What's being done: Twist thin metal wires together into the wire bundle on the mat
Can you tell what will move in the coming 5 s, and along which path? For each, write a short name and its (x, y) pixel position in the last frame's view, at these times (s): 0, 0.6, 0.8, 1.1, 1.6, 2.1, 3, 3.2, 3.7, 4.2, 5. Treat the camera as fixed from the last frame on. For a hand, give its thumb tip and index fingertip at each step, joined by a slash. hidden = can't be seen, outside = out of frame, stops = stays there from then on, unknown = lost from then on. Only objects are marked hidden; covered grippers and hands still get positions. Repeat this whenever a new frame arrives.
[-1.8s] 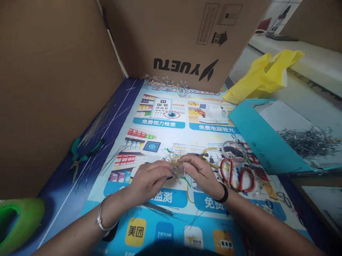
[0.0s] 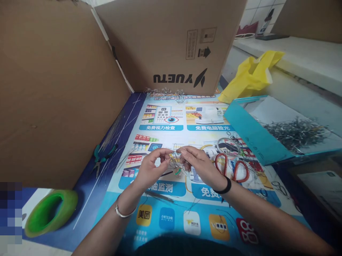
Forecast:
silver wire bundle with green and yellow ties: (175, 161) (174, 162) (174, 162) (173, 165) (175, 167) (175, 168) (171, 157) (172, 149) (174, 143) stops
left hand: (169, 160)/(172, 152) (170, 160)/(170, 155) (169, 160)/(170, 155) (170, 161)/(168, 155) (172, 165)/(170, 158) (172, 164)/(169, 160) (164, 154)/(162, 151) (168, 155)/(164, 148) (172, 153)/(169, 153) (164, 149)/(165, 152) (160, 145)/(160, 147)
right hand: (182, 151)/(179, 156) (180, 154)/(178, 151) (180, 157)/(179, 149) (172, 160)/(171, 158) (176, 154)/(177, 160) (177, 152)/(178, 157) (177, 159)/(180, 164) (179, 150)/(182, 155) (180, 145)/(182, 149) (182, 144)/(184, 149) (183, 143)/(185, 149)

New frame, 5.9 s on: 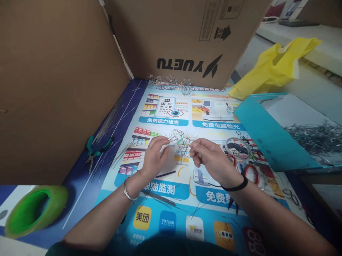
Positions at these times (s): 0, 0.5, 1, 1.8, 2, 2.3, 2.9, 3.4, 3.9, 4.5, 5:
left hand: (168, 146)/(171, 143) (168, 144)/(170, 145) (167, 146)/(168, 148) (168, 147)/(169, 149) (168, 147)/(169, 149) (168, 147)/(169, 150) (167, 148)/(168, 148) (171, 151)/(174, 148) (177, 156)/(182, 154) (178, 164)/(187, 157) (176, 161)/(181, 157)
right hand: (192, 143)/(194, 149) (194, 141)/(195, 146) (196, 142)/(198, 137) (189, 154)/(189, 145) (193, 150)/(191, 145) (196, 149)/(194, 148) (191, 153)/(190, 152) (189, 153)/(186, 153) (185, 156)/(183, 154) (190, 157)/(188, 158) (192, 157)/(189, 159)

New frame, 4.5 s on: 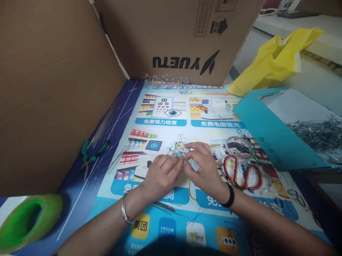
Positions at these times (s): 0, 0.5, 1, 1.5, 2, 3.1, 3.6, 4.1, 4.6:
silver wire bundle with green and yellow ties: (179, 149) (180, 149) (182, 148) (180, 148) (180, 148) (177, 148) (174, 150) (173, 156) (177, 154)
left hand: (176, 168)/(185, 160) (174, 165)/(179, 160) (174, 157)/(177, 154) (179, 158)/(182, 153) (173, 157)/(178, 153) (176, 155)/(176, 158) (168, 154)/(167, 157) (166, 157)/(165, 160) (167, 158)/(167, 159)
right hand: (188, 160)/(186, 161) (190, 160)/(187, 162) (189, 158)/(185, 160) (185, 161)/(177, 157) (181, 167)/(174, 155) (187, 163)/(176, 154) (194, 193)/(196, 189) (199, 189)/(194, 191) (195, 183)/(198, 188)

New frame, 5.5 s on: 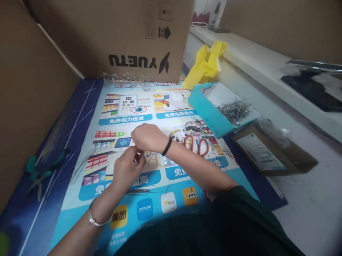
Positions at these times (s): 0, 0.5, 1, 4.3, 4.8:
right hand: (137, 141)/(137, 141) (135, 140)/(135, 143) (136, 138)/(135, 140) (232, 108)/(235, 111) (237, 108)/(235, 110)

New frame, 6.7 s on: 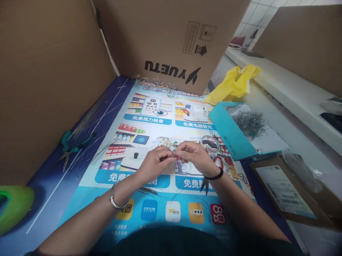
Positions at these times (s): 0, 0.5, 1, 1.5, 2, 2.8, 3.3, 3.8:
right hand: (177, 153)/(178, 154) (181, 149)/(180, 149) (177, 157)/(174, 156) (179, 153)/(175, 155) (177, 157)/(174, 158) (176, 162)/(173, 163) (179, 156)/(177, 158) (178, 156)/(175, 158)

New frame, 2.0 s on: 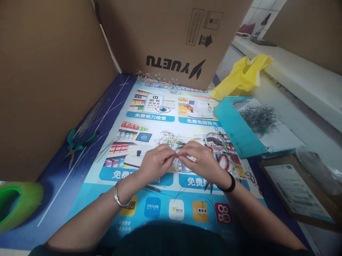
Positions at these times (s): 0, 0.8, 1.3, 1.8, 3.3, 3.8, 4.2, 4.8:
silver wire bundle with green and yellow ties: (168, 141) (170, 144) (171, 144) (173, 144) (173, 148) stops

